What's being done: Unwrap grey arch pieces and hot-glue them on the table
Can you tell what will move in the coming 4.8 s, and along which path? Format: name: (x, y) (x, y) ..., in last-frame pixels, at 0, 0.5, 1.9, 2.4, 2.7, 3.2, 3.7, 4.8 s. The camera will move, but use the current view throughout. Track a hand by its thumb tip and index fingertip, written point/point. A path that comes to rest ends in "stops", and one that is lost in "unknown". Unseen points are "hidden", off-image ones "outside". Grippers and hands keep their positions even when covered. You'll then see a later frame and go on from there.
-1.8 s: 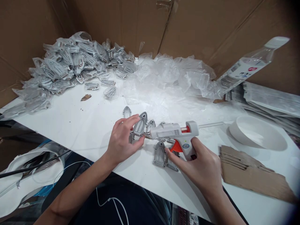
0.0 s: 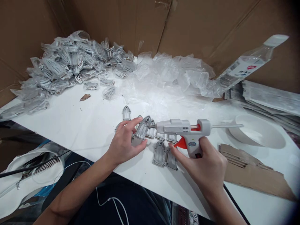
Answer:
white hot glue gun with orange trigger: (187, 130) (188, 131) (187, 130) (185, 130) (188, 128) (193, 125) (195, 124) (201, 125)
grey arch piece: (142, 128) (143, 129) (143, 130) (141, 128) (142, 128) (139, 146) (140, 150) hidden
left hand: (146, 137)/(144, 118) (147, 138)/(142, 118) (149, 139)/(143, 118) (147, 137)/(140, 118) (146, 136)/(139, 117) (142, 155)/(142, 134) (144, 160)/(147, 137) (154, 159)/(159, 145)
right hand: (173, 142)/(199, 156) (174, 139)/(196, 152) (175, 139)/(197, 154) (173, 140)/(196, 153) (173, 141)/(200, 153) (178, 139)/(196, 147) (179, 139)/(194, 146) (183, 138)/(203, 149)

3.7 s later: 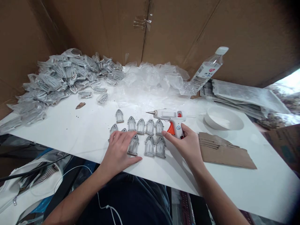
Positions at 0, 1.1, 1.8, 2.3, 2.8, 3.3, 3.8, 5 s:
white hot glue gun with orange trigger: (173, 117) (177, 117) (174, 117) (171, 119) (170, 120) (166, 122) stops
grey arch piece: (150, 146) (146, 144) (133, 136) (129, 131) (133, 118) stops
left hand: (137, 154)/(137, 133) (145, 151)/(148, 138) (134, 142)/(136, 132) (132, 138)/(133, 131) (134, 126)/(134, 103) (137, 127)/(135, 104) stops
right hand: (163, 131)/(175, 135) (165, 129)/(181, 136) (162, 130)/(178, 136) (161, 131)/(174, 136) (161, 132)/(178, 137) (161, 135)/(176, 139) stops

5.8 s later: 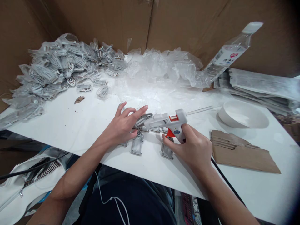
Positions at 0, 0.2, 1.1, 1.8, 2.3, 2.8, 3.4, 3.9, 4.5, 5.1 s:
white hot glue gun with orange trigger: (169, 123) (168, 123) (184, 116) (177, 120) (174, 122) (173, 121) (172, 122) (173, 121) (180, 115) (189, 111)
grey arch piece: (142, 120) (142, 121) (139, 120) (138, 124) (137, 125) (137, 125) (138, 124) (137, 120) (141, 118) (152, 142)
left hand: (135, 126)/(148, 105) (135, 126)/(149, 106) (139, 129)/(142, 100) (140, 134)/(141, 105) (139, 133)/(141, 108) (139, 134)/(141, 108) (136, 130)/(143, 112) (137, 127)/(141, 109) (141, 129)/(138, 106) (151, 151)/(154, 126)
right hand: (167, 131)/(179, 135) (168, 132)/(179, 135) (172, 128)/(197, 138) (172, 129)/(185, 136) (175, 131)/(182, 136) (173, 130)/(181, 135) (170, 129)/(181, 133) (169, 131)/(184, 137) (169, 128)/(183, 135) (179, 124)/(181, 122)

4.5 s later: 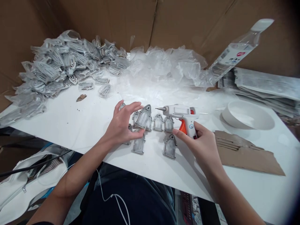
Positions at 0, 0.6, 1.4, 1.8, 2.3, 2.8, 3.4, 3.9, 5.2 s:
white hot glue gun with orange trigger: (184, 115) (192, 111) (199, 110) (199, 109) (194, 112) (183, 117) (199, 112) (197, 113) (196, 113)
grey arch piece: (143, 117) (154, 141) hidden hidden (153, 143) stops
grey arch piece: (170, 146) (170, 146) (170, 146) (173, 143) (140, 114) (142, 120) (143, 113) (142, 113) (137, 118)
left hand: (144, 128)/(141, 105) (153, 151)/(157, 125) (171, 160)/(175, 136) (162, 151)/(180, 137) (137, 123)/(135, 106) (139, 126)/(136, 111) (138, 123)/(141, 115) (137, 123)/(138, 120) (141, 127)/(142, 118)
right hand: (172, 128)/(186, 135) (183, 124)/(184, 122) (188, 122)/(189, 122) (187, 123)/(189, 122) (181, 125)/(195, 132) (178, 130)/(195, 136) (184, 126)/(204, 135) (182, 127)/(203, 136) (182, 126)/(201, 134)

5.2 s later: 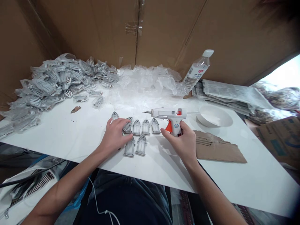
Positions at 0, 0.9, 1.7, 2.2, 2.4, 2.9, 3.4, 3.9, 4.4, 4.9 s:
grey arch piece: (127, 124) (138, 125) (138, 124) (123, 124) (125, 124) stops
left hand: (131, 132)/(131, 124) (141, 129)/(142, 125) (141, 129)/(141, 126) (125, 126)/(122, 126) (126, 126)/(123, 125) (128, 127)/(123, 123) (127, 122)/(123, 125) (130, 122)/(123, 125) (127, 122)/(123, 123) (124, 120)/(123, 122)

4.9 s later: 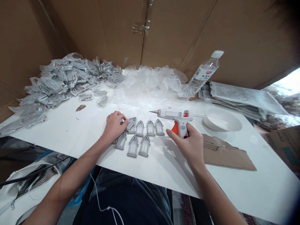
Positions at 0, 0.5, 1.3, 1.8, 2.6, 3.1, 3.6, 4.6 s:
white hot glue gun with orange trigger: (178, 117) (178, 117) (170, 121) (169, 121) (168, 121) (168, 121) (169, 121) (162, 126)
left hand: (128, 120)/(127, 122) (133, 126)/(126, 124) (134, 126)/(131, 122) (134, 126)/(130, 124) (135, 126)/(130, 124) (134, 127)/(130, 125) (135, 126)/(131, 124) (137, 130)/(135, 125)
right hand: (168, 129)/(183, 136) (168, 129)/(184, 137) (164, 133)/(178, 137) (167, 135)/(179, 138) (163, 132)/(177, 137) (164, 131)/(175, 135) (162, 132)/(178, 138) (164, 136)/(174, 141)

